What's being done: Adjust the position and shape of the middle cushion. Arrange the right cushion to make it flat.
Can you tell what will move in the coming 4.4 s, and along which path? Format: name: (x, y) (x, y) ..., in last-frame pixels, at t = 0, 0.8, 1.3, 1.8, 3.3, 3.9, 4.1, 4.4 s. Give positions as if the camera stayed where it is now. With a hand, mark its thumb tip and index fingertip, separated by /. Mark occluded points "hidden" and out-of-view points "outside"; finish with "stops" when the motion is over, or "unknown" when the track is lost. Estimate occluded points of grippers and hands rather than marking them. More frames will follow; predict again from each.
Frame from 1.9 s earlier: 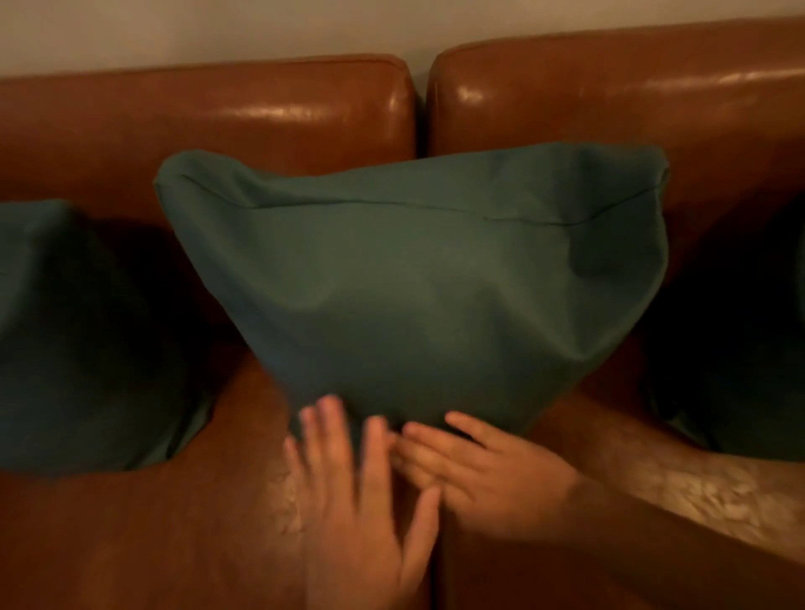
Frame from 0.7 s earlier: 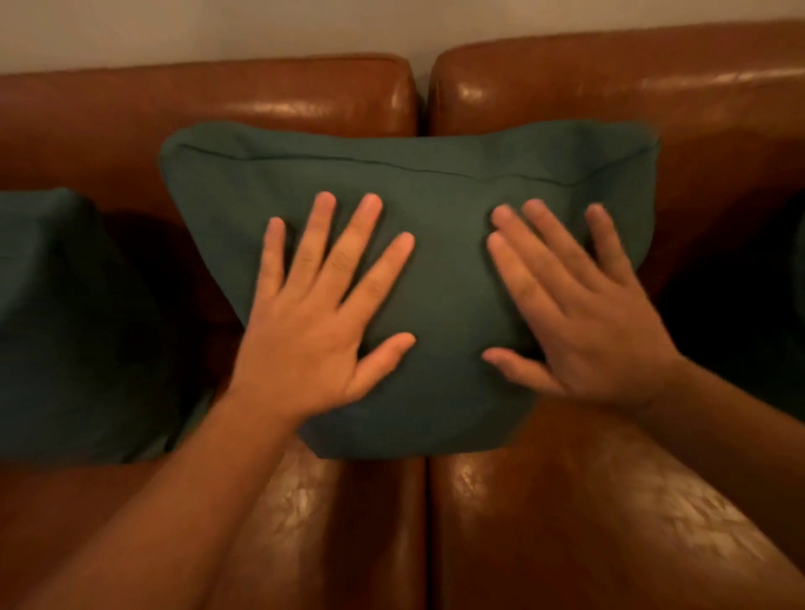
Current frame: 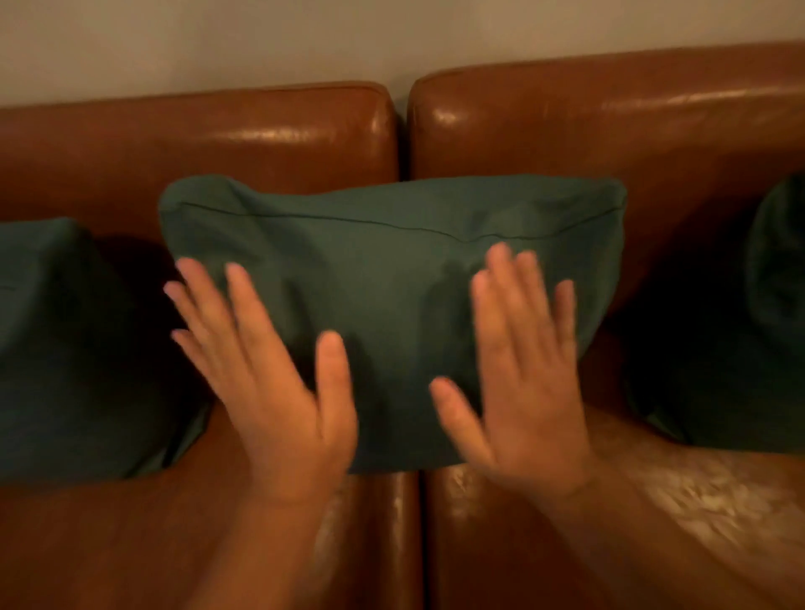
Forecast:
dark green cushion: (396, 308) (394, 309) (396, 322) (397, 324) (508, 317) stops
dark green cushion: (736, 340) (736, 340) (736, 340) (736, 340) outside outside outside outside
left hand: (335, 330)/(242, 265) (310, 331)/(273, 240) (209, 166)/(203, 184) (159, 153)/(187, 183) outside outside outside outside/(785, 219)
right hand: (440, 371)/(483, 277) (551, 317)/(581, 229) (615, 181)/(614, 208) (688, 162)/(675, 178) outside outside outside outside

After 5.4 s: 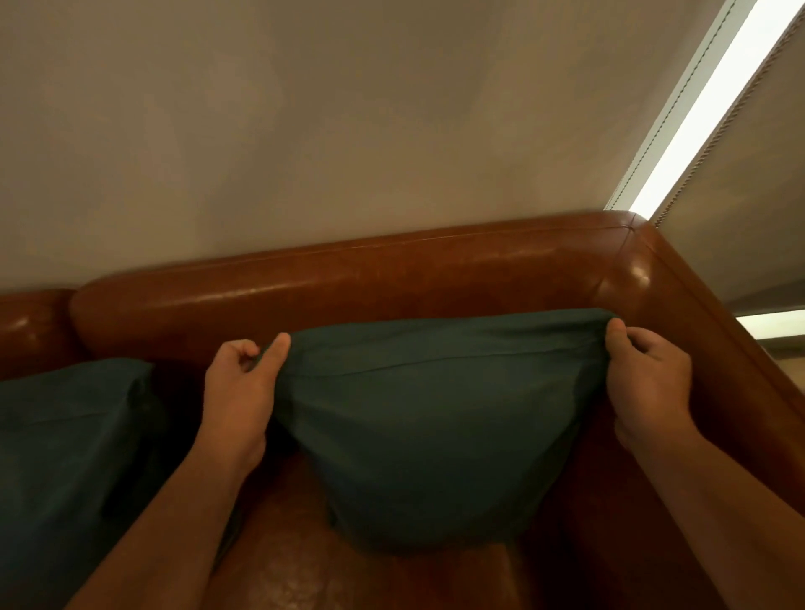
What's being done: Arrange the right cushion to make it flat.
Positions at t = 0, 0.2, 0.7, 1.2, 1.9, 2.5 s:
dark green cushion: (438, 421) (434, 426) (435, 425) (434, 404) (437, 431) (431, 406)
left hand: (283, 337)/(269, 353) (287, 362)/(290, 353) (248, 341)/(277, 373) (480, 504)/(499, 449) (368, 460)/(319, 393) (374, 519)/(413, 492)
right hand: (616, 321)/(593, 343) (590, 321)/(586, 344) (602, 305)/(594, 335) (431, 493)/(399, 435) (568, 453)/(622, 385) (523, 460)/(512, 409)

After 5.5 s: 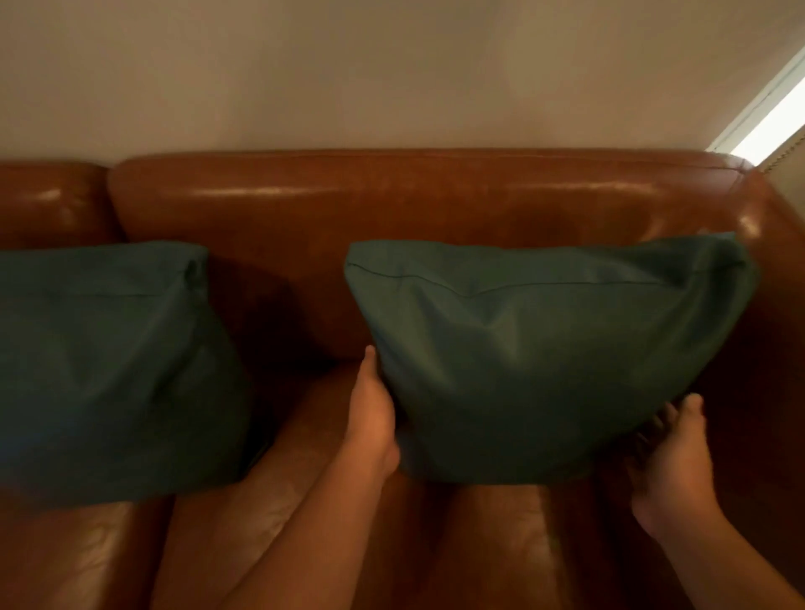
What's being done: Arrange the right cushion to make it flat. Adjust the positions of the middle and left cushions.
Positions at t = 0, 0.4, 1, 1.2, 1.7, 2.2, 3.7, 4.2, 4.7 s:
dark green cushion: (107, 371) (107, 371) (107, 371) (107, 371) (162, 361) (179, 357) (246, 365) stops
dark green cushion: (535, 352) (551, 351) (551, 351) (551, 351) (551, 351) (551, 351) hidden hidden hidden
left hand: (380, 342)/(412, 351) (232, 388)/(255, 389) outside outside outside outside/(1, 374) outside outside outside

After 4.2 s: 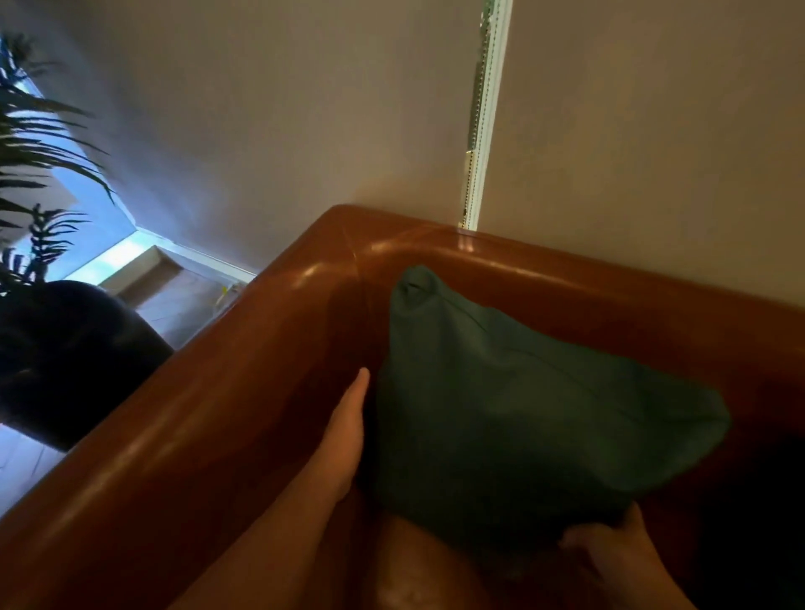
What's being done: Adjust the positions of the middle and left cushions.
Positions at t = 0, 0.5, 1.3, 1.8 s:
dark green cushion: (522, 421) (507, 425) (464, 417) (467, 425)
left hand: (365, 368)/(374, 372) (372, 376)/(398, 387) (358, 385)/(383, 386) (343, 371)/(356, 376)
right hand: (555, 549)/(576, 497) (543, 535)/(559, 482) (531, 519)/(548, 442) (566, 524)/(577, 443)

